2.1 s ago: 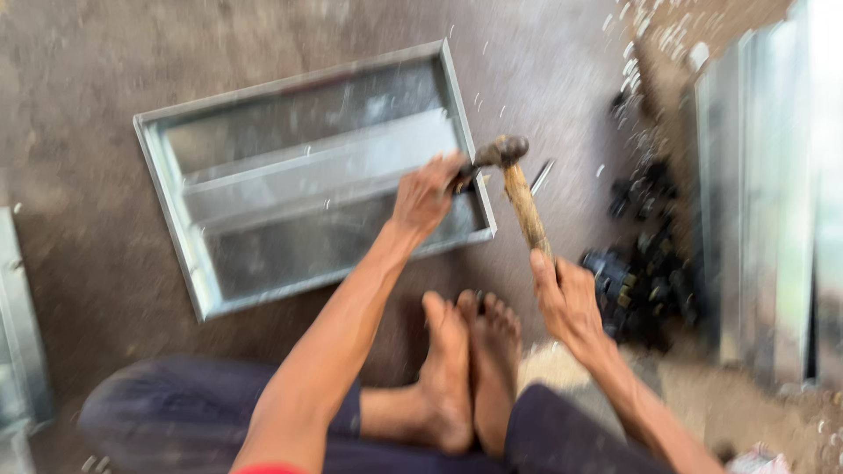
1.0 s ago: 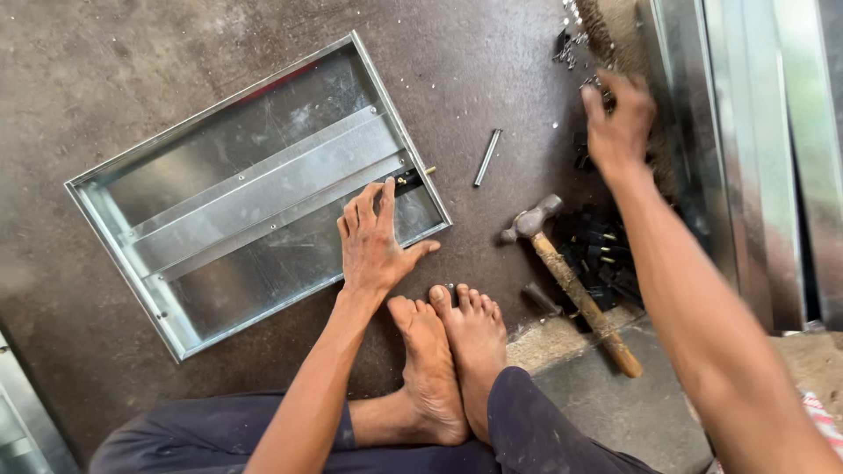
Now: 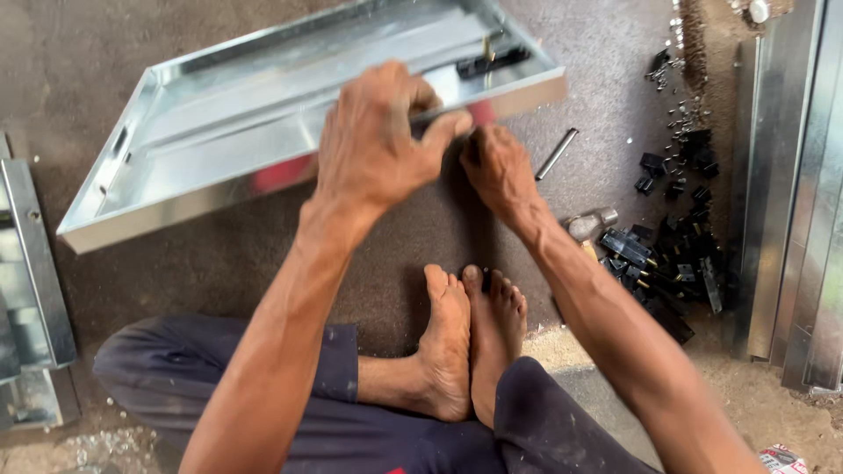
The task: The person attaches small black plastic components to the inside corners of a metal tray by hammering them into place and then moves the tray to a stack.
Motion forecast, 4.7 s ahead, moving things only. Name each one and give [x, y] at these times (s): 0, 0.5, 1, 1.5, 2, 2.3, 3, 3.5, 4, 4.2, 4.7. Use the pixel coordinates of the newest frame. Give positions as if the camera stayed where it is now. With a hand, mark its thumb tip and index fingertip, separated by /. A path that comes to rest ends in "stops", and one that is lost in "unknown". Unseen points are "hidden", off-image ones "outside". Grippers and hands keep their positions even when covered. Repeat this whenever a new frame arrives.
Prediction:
shallow galvanized metal tray: [310, 112] [316, 123] [319, 133] [315, 125] [316, 127] [321, 119] stops
wooden-handled ball-peen hammer: [593, 250] [583, 269] [518, 213] [509, 195] [489, 187] [525, 181] [624, 197] [636, 214] [598, 214] [593, 192] [614, 172]
thin steel punch: [556, 154] [556, 154] [556, 154] [556, 154] [556, 154] hidden hidden hidden [471, 109] [467, 121] [471, 125]
left hand: [460, 134]/[428, 131] [448, 201]/[441, 188] [450, 205]/[447, 197] [452, 204]/[450, 192] [454, 201]/[450, 192] [453, 112]/[444, 110] [554, 144]/[558, 143] [569, 198]/[576, 189] [463, 123]/[472, 112] [464, 137]/[475, 120] [460, 139]/[475, 123]
right hand: [467, 151]/[477, 133] [590, 324]/[622, 314] [548, 274]/[546, 288] [536, 256]/[534, 286] [529, 248]/[528, 267] [548, 260]/[546, 283] [616, 277]/[594, 304] [622, 290]/[597, 313] [594, 290]/[574, 314] [598, 283]/[576, 305] [595, 265]/[573, 284]

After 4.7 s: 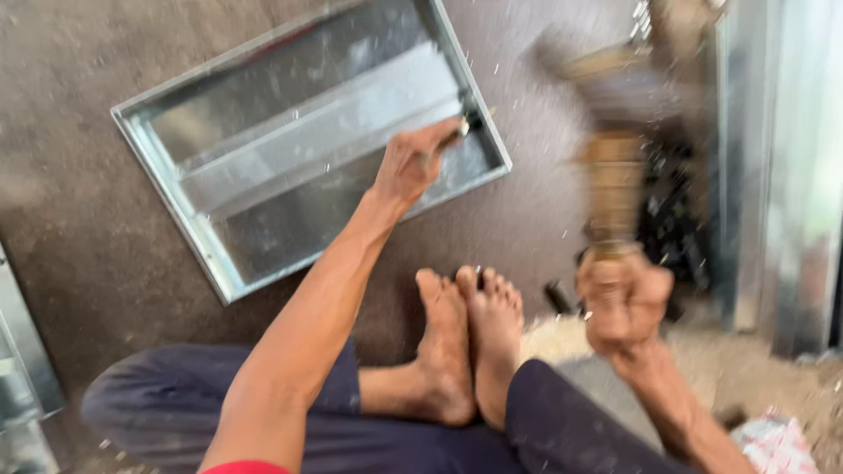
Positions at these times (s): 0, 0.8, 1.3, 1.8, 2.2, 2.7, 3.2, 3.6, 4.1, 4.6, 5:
shallow galvanized metal tray: [312, 138] [312, 138] [312, 138] [312, 138] [312, 138] [296, 141] [113, 176] [280, 168] [259, 190] stops
wooden-handled ball-peen hammer: [614, 178] [598, 153] [577, 175] [516, 196] [598, 212] [579, 225] stops
thin steel punch: [457, 129] [405, 54] [414, 49] [414, 55] [496, 263] stops
black latch with brass bolt: [469, 121] [456, 112] [460, 112] [463, 116] [109, 173] stops
black latch with brass bolt: hidden hidden hidden hidden hidden hidden hidden hidden [608, 218] [528, 239] [352, 140]
left hand: [446, 138]/[460, 121] [439, 112]/[404, 79] [442, 115]/[407, 77] [443, 112]/[408, 72] [465, 107]/[430, 96] [419, 187]/[408, 166] [334, 262]/[331, 263] [384, 249]/[362, 248] [381, 273]/[363, 263] [532, 219]/[531, 213] [348, 145]/[333, 113]
right hand: [598, 261]/[577, 279] [566, 244]/[552, 260] [556, 229]/[557, 246] [538, 237]/[546, 274] [608, 256]/[619, 270] [502, 243]/[513, 218] [389, 209]/[381, 184] [611, 200]/[620, 179] [614, 235]/[616, 206] [552, 281]/[546, 266] [622, 68]/[632, 57]

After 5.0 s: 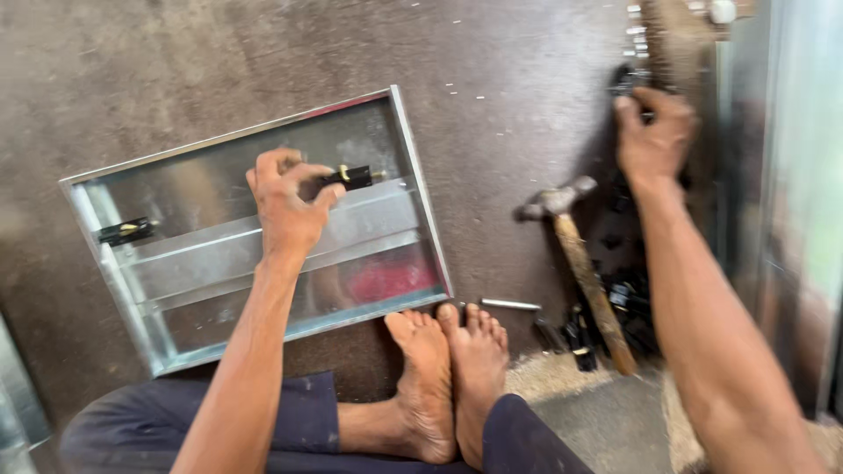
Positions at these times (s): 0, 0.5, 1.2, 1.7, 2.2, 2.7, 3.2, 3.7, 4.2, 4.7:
wooden-handled ball-peen hammer: [585, 274] [585, 274] [585, 274] [585, 274] [569, 270] [527, 216] [479, 166] [576, 177] [585, 227] [587, 216]
thin steel punch: [510, 304] [510, 304] [510, 304] [510, 304] [510, 304] [510, 304] [510, 304] [510, 304] [448, 200] [367, 63]
black latch with brass bolt: [348, 178] [344, 119] [327, 108] [329, 101] [319, 123] [329, 147] [326, 142] [300, 139] stops
left hand: [343, 184]/[327, 154] [358, 148]/[363, 139] [372, 147]/[373, 137] [386, 149]/[376, 130] [399, 143]/[383, 135] [398, 146]/[388, 134] [394, 142]/[386, 140] [461, 266]/[475, 249] [512, 270]/[509, 236] [391, 57]/[391, 50]
right hand: [629, 103]/[640, 92] [532, 112]/[533, 112] [421, 115]/[415, 78] [410, 147]/[425, 144] [549, 293]/[588, 267] [528, 269]/[540, 270] [485, 216]/[502, 238] [574, 233]/[566, 265] [585, 273]/[577, 304] [586, 269]/[581, 301]

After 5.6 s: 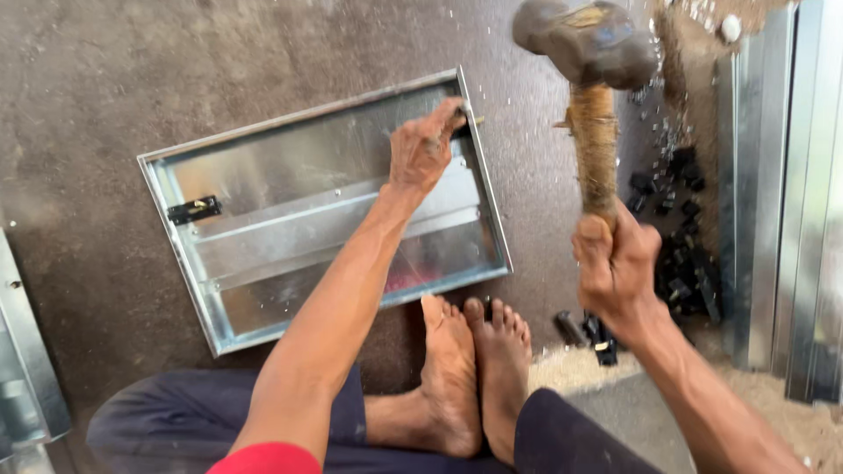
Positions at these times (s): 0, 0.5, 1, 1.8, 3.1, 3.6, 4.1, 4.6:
shallow galvanized metal tray: [329, 211] [329, 211] [329, 211] [329, 211] [329, 211] [297, 207] [338, 209] [335, 213]
wooden-handled ball-peen hammer: [595, 151] [613, 166] [588, 243] [607, 136] [612, 265] [612, 265] [585, 247] [606, 245]
thin steel punch: [460, 116] [578, 268] stops
short thick steel cylinder: [570, 329] [512, 214] [454, 97] [453, 101] [521, 249] stops
left hand: [454, 125]/[456, 110] [509, 275]/[528, 268] [464, 123]/[471, 94] [451, 108]/[458, 83] [427, 177]/[414, 167] [366, 237]/[362, 242] [418, 289]/[407, 291] [395, 168]/[380, 143]
right hand: [575, 222]/[578, 245] [614, 223]/[606, 260] [604, 288]/[610, 323] [602, 213]/[596, 220] [662, 114]/[667, 114] [479, 168]/[471, 164] [557, 265]/[572, 236] [617, 284]/[635, 280]

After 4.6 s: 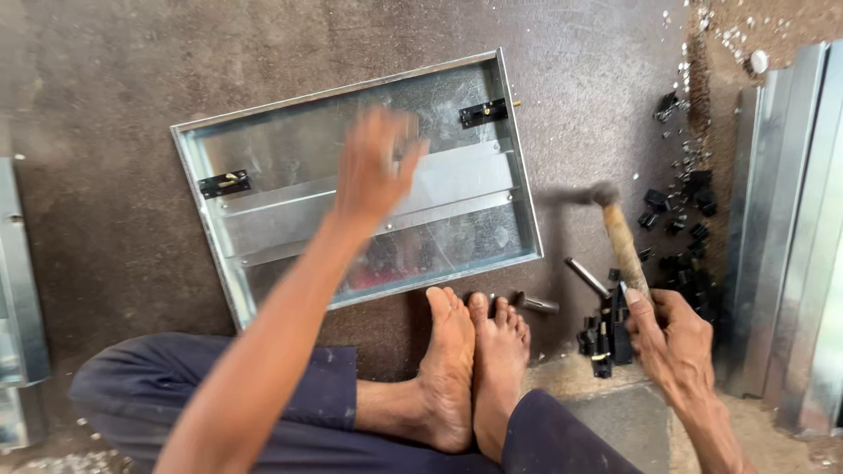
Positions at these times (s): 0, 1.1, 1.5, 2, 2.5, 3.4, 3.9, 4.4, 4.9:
shallow galvanized metal tray: [361, 191] [370, 197] [366, 191] [368, 192] [373, 195] [344, 243] [67, 397] outside outside
wooden-handled ball-peen hammer: [626, 257] [556, 185] [591, 172] [684, 202] [529, 199] [553, 218] stops
black latch with brass bolt: [483, 113] [490, 110] [491, 106] [493, 109] [492, 111] outside stops
left hand: [428, 153]/[417, 127] [478, 116]/[443, 62] [475, 118]/[444, 57] [472, 116]/[447, 50] [478, 115]/[453, 45] [350, 330]/[372, 325] outside outside outside
right hand: [627, 298]/[644, 296] [563, 249]/[561, 270] [582, 257]/[574, 269] [606, 233]/[590, 241] [606, 245]/[642, 256] [477, 323]/[463, 306] [333, 328]/[329, 306] [318, 363]/[305, 355] [298, 337]/[288, 328]

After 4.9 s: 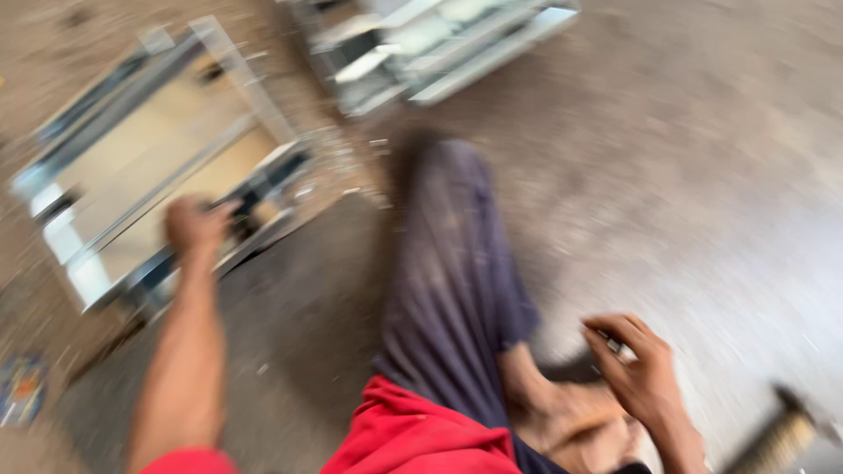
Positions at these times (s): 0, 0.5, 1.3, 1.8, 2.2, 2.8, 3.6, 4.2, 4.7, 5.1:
wooden-handled ball-peen hammer: [784, 441] [784, 441] [784, 441] [784, 441] [784, 441] [784, 441] [784, 441] [784, 441] [784, 441] outside
black latch with brass bolt: hidden hidden hidden hidden hidden outside [696, 375] [714, 396] [739, 409] [733, 407]
left hand: [235, 205]/[219, 216] [714, 377]/[715, 368] [737, 384]/[738, 377] [662, 404]/[665, 386] [684, 408]/[693, 391] outside [680, 366]/[708, 365] [699, 388]/[713, 380] [721, 406]/[736, 398] [726, 418]/[724, 394]
right hand: [589, 334]/[588, 320] outside [723, 469]/[757, 443] outside outside outside outside [708, 415]/[714, 425] [755, 462]/[758, 464] outside

